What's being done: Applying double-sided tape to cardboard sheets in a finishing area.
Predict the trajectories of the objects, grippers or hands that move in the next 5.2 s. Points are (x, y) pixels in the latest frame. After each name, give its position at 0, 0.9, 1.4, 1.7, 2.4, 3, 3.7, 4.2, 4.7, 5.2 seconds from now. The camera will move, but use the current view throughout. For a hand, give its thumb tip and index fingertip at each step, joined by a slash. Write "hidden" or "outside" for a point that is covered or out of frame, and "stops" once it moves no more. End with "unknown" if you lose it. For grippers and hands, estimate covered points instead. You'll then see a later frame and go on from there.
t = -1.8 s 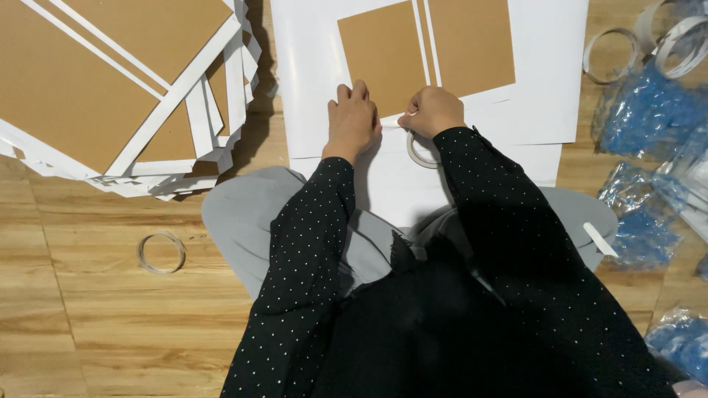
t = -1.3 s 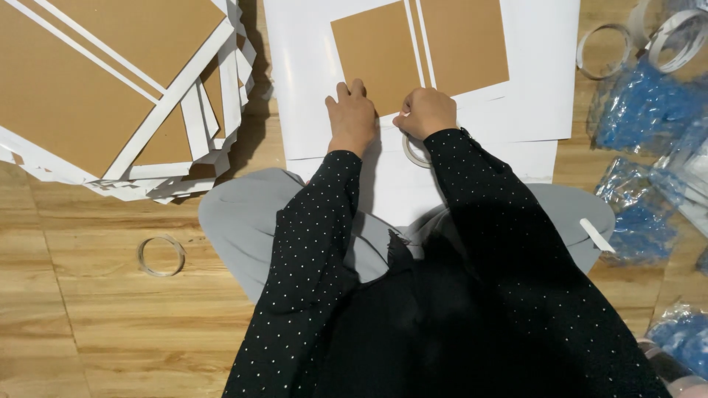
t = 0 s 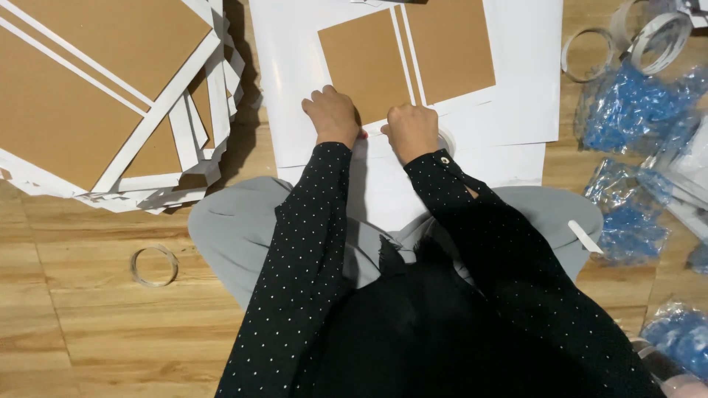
white double-sided tape roll: (434, 147) (519, 118) (519, 116) (519, 116) (510, 143) (503, 177) (499, 166) (495, 177) (523, 154) (553, 167)
left hand: (352, 126)/(338, 107) (366, 138)/(337, 112) (365, 138)/(333, 111) (365, 138)/(332, 109) (344, 147)/(320, 124) (431, 203)/(424, 165) (438, 203)/(434, 160) (448, 176)/(466, 151) (452, 176)/(455, 150) (453, 189)/(454, 149)
right hand: (388, 131)/(396, 125) (484, 102)/(501, 100) (498, 93)/(506, 95) (499, 93)/(507, 96) (488, 129)/(491, 123) (480, 151)/(481, 148) (483, 143)/(484, 147) (485, 146)/(483, 152) (474, 144)/(471, 148) (505, 127)/(550, 98)

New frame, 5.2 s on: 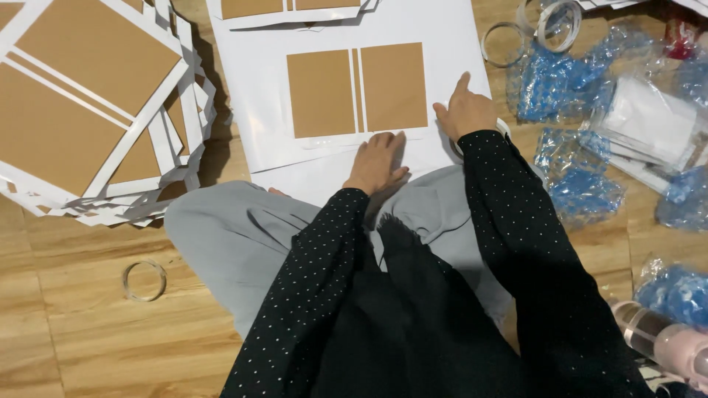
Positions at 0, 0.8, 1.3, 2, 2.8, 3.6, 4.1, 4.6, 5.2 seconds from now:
brown cardboard cover sheet with white border: (357, 91) (359, 102) (339, 58) (335, 84) (341, 86) stops
white double-sided tape roll: (487, 135) (447, 167) (447, 178) (435, 170) (400, 174) (382, 177) (383, 176) (383, 177) (432, 147)
left hand: (406, 170)/(401, 135) (324, 143)/(305, 140) (290, 66)/(290, 58) (333, 154)/(307, 148) (343, 162)/(344, 158) (342, 166)/(344, 163) (346, 165)/(344, 162) (340, 158)/(342, 150) (336, 160)/(340, 151)
right hand: (437, 107)/(469, 77) (406, 165)/(415, 155) (395, 174)/(404, 147) (386, 148)/(412, 119) (377, 154)/(382, 152) (356, 156)/(359, 158) (356, 157)/(358, 158) (357, 157)/(361, 158) (406, 136)/(409, 131)

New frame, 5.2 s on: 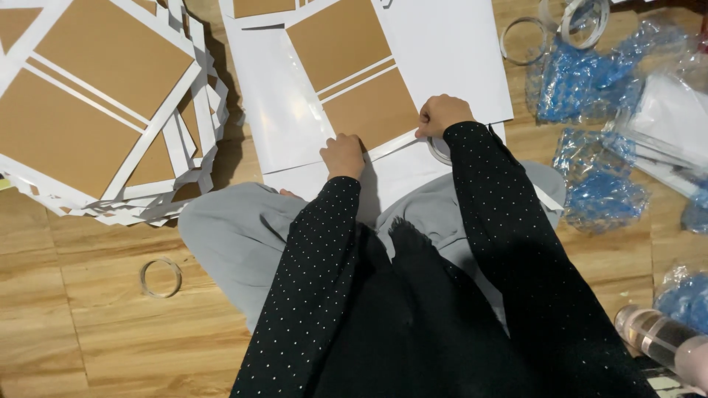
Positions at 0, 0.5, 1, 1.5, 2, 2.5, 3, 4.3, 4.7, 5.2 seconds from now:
white double-sided tape roll: (448, 145) (448, 149) (448, 151) (439, 162) (476, 127) (432, 176) (435, 167) (435, 167) (435, 167) (427, 168)
left hand: (349, 158)/(352, 149) (349, 157)/(353, 149) (350, 158)/(354, 150) (400, 167)/(410, 146) (396, 172)/(409, 146) (338, 137)/(344, 133) (83, 73)/(91, 61) (581, 326)/(575, 309) (511, 295)/(526, 295) (322, 138)/(307, 127)
right hand: (421, 133)/(424, 128) (426, 131)/(427, 125) (426, 130)/(428, 126) (413, 143)/(420, 141) (431, 101)/(440, 97) (396, 134)/(422, 116) outside/(229, 373) (546, 48)/(538, 57) (484, 73)/(481, 77) (431, 146)/(420, 122)

